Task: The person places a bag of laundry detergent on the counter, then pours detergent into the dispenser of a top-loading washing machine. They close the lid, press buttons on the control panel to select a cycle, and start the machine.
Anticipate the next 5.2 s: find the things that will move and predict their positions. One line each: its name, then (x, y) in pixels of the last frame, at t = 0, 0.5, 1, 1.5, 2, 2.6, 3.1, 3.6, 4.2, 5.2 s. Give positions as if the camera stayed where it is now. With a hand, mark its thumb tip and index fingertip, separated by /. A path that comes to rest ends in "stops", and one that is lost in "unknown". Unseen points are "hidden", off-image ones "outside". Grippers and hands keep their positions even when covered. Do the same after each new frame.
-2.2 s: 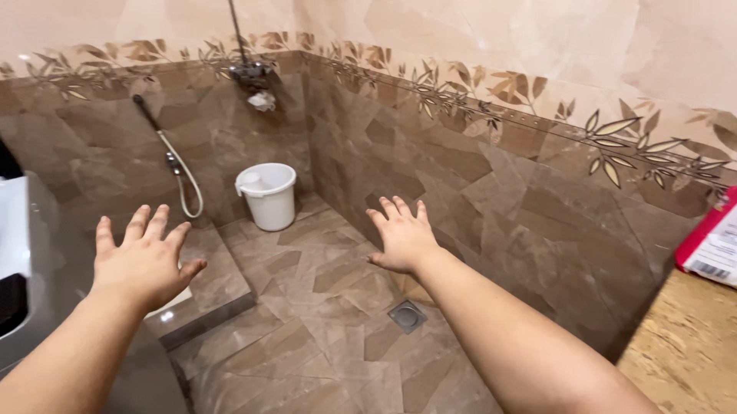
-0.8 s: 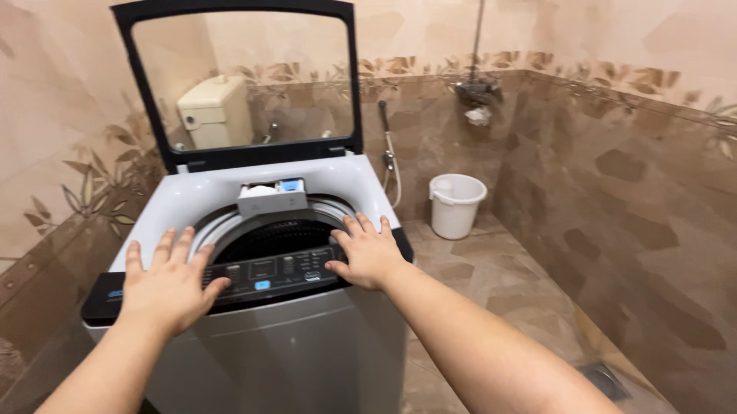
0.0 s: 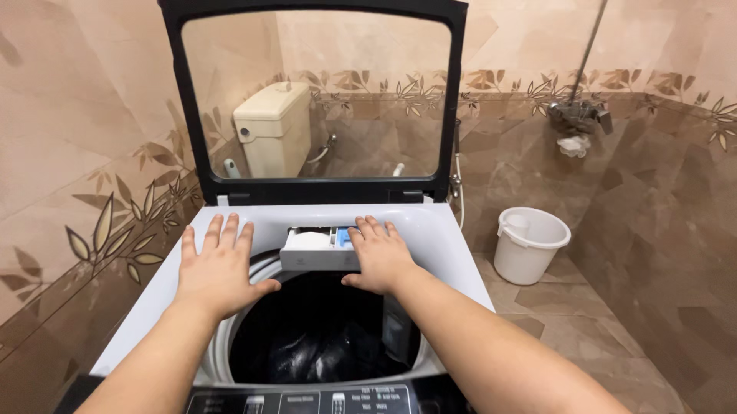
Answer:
gray detergent dispenser drawer: (319, 252) (318, 252) (323, 250) (322, 243) stops
left hand: (275, 287)/(245, 222) (300, 274)/(290, 209) (310, 265)/(305, 201) (312, 257)/(308, 210) (315, 241)/(306, 212) (311, 247)/(305, 213) (296, 271)/(303, 210) (302, 270)/(298, 210) (324, 264)/(293, 216) (295, 165)/(274, 108)
right hand: (346, 282)/(352, 226) (338, 272)/(350, 216) (337, 268)/(356, 213) (340, 254)/(352, 204) (341, 244)/(351, 209) (339, 244)/(347, 211) (319, 274)/(302, 235) (352, 260)/(337, 233) (291, 263)/(301, 242) (353, 192)/(355, 156)

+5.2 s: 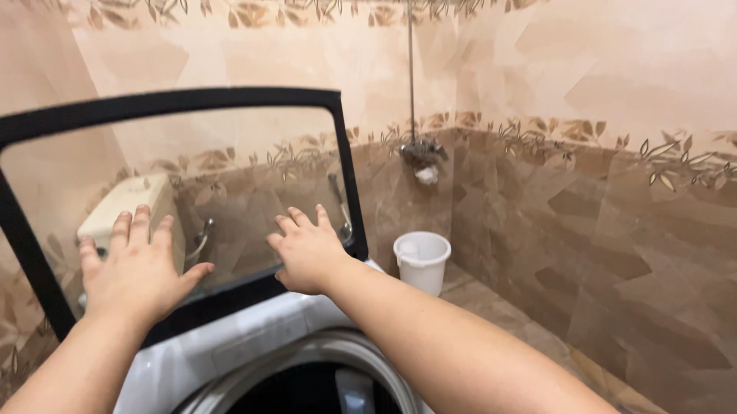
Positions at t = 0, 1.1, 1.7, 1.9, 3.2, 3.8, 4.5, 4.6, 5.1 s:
black-framed glass washing machine lid: (196, 213) (196, 213) (196, 202) (192, 200) (208, 223) (234, 276) (274, 377) (273, 387) (278, 389)
left hand: (207, 269)/(163, 216) (178, 154)/(140, 103) (178, 145)/(128, 81) (181, 143)/(127, 82) (184, 183)/(144, 126) (187, 265)/(172, 249) outside outside outside
right hand: (285, 276)/(274, 239) (227, 165)/(223, 104) (197, 139)/(206, 75) (199, 133)/(204, 72) (233, 160)/(239, 112) (283, 244)/(284, 224) outside outside outside

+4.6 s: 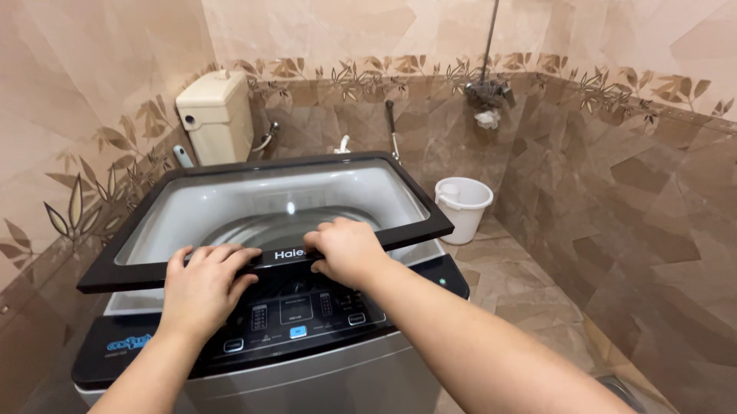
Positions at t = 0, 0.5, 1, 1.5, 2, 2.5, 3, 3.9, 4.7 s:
black-framed glass washing machine lid: (278, 210) (282, 216) (284, 221) (291, 225) stops
left hand: (253, 277)/(254, 250) (258, 287)/(260, 263) (258, 292)/(264, 270) (270, 301)/(260, 268) (270, 332)/(241, 290) (252, 389)/(223, 336) outside unknown
right hand: (316, 270)/(313, 252) (319, 280)/(314, 268) (325, 285)/(313, 272) (310, 303)/(320, 269) (308, 321)/(331, 271) (312, 369)/(340, 302) outside unknown

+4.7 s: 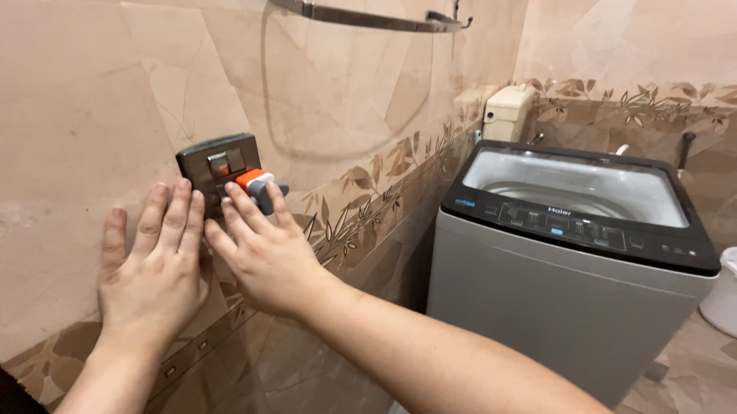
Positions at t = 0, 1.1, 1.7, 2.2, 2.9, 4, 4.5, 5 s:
left hand: (196, 248)/(190, 197) (293, 215)/(297, 183) (409, 216)/(416, 189) (473, 212)/(479, 191) (550, 222)/(545, 191) (578, 263)/(566, 230) (579, 268)/(569, 231) (580, 269)/(568, 233)
right hand: (234, 259)/(214, 220) (343, 242)/(330, 222) (476, 241)/(471, 221) (544, 232)/(540, 215) (635, 240)/(632, 222) (627, 309)/(638, 257) (621, 293)/(637, 253) (614, 284)/(635, 251)

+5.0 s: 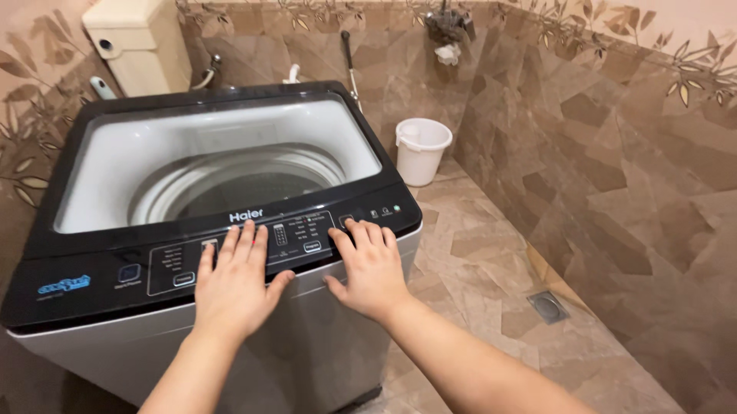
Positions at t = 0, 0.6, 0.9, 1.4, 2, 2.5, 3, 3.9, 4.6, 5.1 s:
left hand: (289, 273)/(257, 226) (295, 267)/(256, 225) (303, 259)/(254, 217) (302, 261)/(254, 218) (304, 263)/(256, 221) (301, 264)/(254, 222) (189, 307)/(159, 254) (180, 306)/(131, 259) (161, 321)/(109, 259) (184, 302)/(128, 256)
right hand: (329, 279)/(332, 230) (305, 287)/(303, 242) (311, 285)/(309, 247) (309, 285)/(310, 249) (310, 287)/(313, 255) (310, 288)/(313, 255) (267, 295)/(272, 268) (195, 321)/(177, 288) (170, 332)/(146, 279) (180, 329)/(175, 289)

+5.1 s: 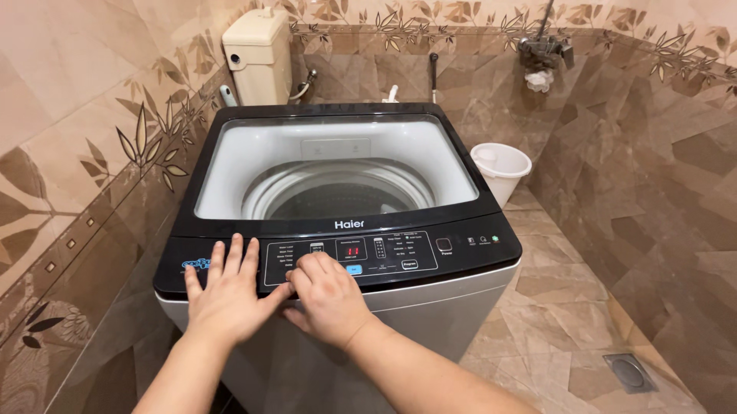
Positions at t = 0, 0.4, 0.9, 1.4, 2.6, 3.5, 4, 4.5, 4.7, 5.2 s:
left hand: (290, 290)/(249, 241) (294, 291)/(251, 240) (299, 288)/(251, 239) (349, 279)/(315, 231) (429, 282)/(393, 229) (412, 288)/(376, 232) (379, 291)/(350, 235) (338, 292)/(305, 237) (316, 295)/(281, 238) (306, 294)/(275, 239)
right hand: (289, 315)/(291, 278) (290, 312)/(294, 281) (291, 308)/(294, 281) (377, 275)/(398, 232) (436, 300)/(448, 249) (427, 297)/(418, 276) (414, 299)/(405, 267) (355, 318)/(339, 275) (338, 324)/(314, 273) (330, 315)/(297, 275)

